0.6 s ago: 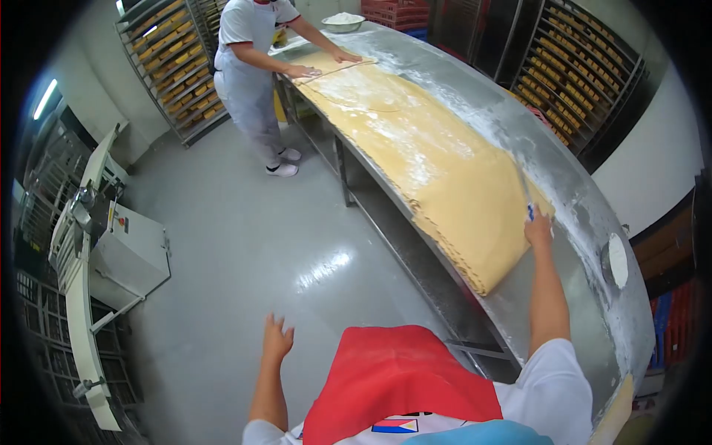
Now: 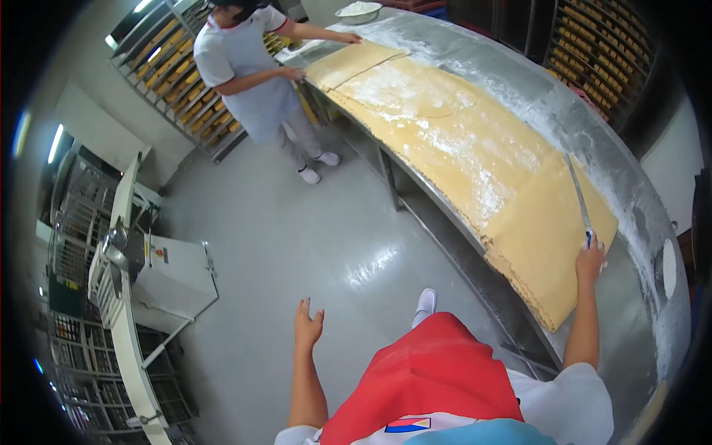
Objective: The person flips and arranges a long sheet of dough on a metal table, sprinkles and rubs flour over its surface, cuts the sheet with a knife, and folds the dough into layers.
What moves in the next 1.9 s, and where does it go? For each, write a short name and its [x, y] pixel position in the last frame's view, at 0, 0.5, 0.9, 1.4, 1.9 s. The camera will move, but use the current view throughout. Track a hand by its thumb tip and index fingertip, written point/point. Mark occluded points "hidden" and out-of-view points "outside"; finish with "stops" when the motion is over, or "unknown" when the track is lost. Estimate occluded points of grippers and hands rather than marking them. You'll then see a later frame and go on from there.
left hand: [322, 312]/[308, 300] [324, 268]/[313, 259] [301, 297]/[291, 290] [295, 296]/[286, 293] [293, 289]/[285, 289]
right hand: [585, 245]/[594, 233] [589, 245]/[596, 230] [585, 255]/[594, 242] [581, 254]/[593, 247] [581, 258]/[594, 250]

